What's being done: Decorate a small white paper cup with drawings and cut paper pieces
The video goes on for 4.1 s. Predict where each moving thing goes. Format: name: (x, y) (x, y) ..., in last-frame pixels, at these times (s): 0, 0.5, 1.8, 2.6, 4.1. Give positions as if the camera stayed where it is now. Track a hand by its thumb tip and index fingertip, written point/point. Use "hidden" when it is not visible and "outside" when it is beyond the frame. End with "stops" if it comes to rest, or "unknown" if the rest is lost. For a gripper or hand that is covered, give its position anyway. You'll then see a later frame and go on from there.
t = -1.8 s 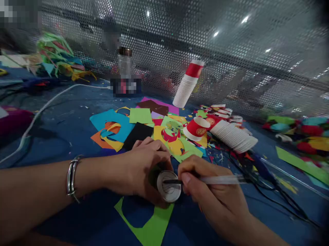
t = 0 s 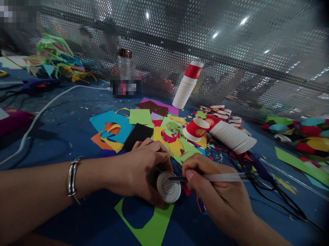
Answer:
clear pen with black tip: (211, 178) (212, 181) (213, 189) (208, 181) (211, 181)
right hand: (189, 167)/(186, 182) (189, 169)/(185, 183) (187, 181)/(188, 199) (185, 170)/(181, 184) (188, 170)/(184, 184)

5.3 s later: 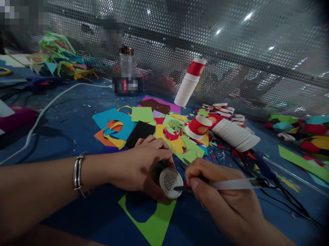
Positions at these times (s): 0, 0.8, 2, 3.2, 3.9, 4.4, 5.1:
clear pen with black tip: (220, 185) (214, 179) (220, 181) (221, 184) (217, 177) (218, 180) (223, 181)
right hand: (193, 176)/(193, 194) (190, 167)/(186, 179) (195, 170)/(193, 185) (195, 174)/(194, 192) (194, 167)/(191, 180) (195, 167)/(192, 182) (198, 171)/(195, 187)

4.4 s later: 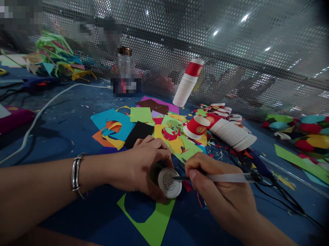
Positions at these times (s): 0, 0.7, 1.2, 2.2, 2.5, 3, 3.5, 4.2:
clear pen with black tip: (216, 178) (220, 180) (219, 183) (215, 187) (216, 190) (215, 185) (211, 181) (214, 181)
right hand: (193, 167)/(191, 181) (196, 170)/(193, 186) (193, 170)/(189, 184) (188, 176)/(186, 191) (189, 178)/(188, 195) (190, 174)/(188, 191) (188, 171)/(183, 183) (188, 169)/(183, 180)

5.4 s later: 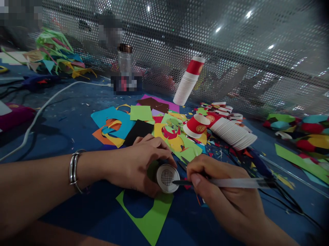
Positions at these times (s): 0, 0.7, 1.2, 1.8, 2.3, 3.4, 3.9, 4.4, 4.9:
clear pen with black tip: (221, 183) (222, 178) (213, 177) (217, 177) (217, 179) (209, 183) (210, 179) stops
left hand: (161, 198)/(174, 173) (171, 205)/(173, 168) (172, 202)/(173, 171) (170, 201)/(172, 170) (174, 202)/(172, 172) (174, 202)/(171, 171) (173, 201)/(171, 172) stops
right hand: (196, 173)/(193, 188) (196, 166)/(192, 179) (189, 168)/(185, 178) (191, 166)/(187, 177) (192, 167)/(191, 180) (186, 172)/(181, 185) (187, 169)/(183, 182) (189, 171)/(187, 188) (189, 174)/(188, 192)

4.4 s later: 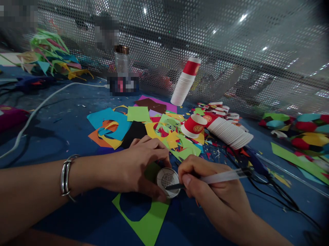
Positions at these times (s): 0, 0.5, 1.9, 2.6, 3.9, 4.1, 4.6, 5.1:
clear pen with black tip: (208, 180) (206, 180) (219, 174) (217, 179) (205, 175) (205, 176) (204, 179) (207, 179)
right hand: (185, 172)/(184, 189) (186, 174)/(185, 193) (193, 168)/(194, 184) (192, 170)/(194, 185) (184, 166)/(180, 176) (182, 165)/(178, 175) (184, 167)/(179, 178) (184, 167)/(180, 179)

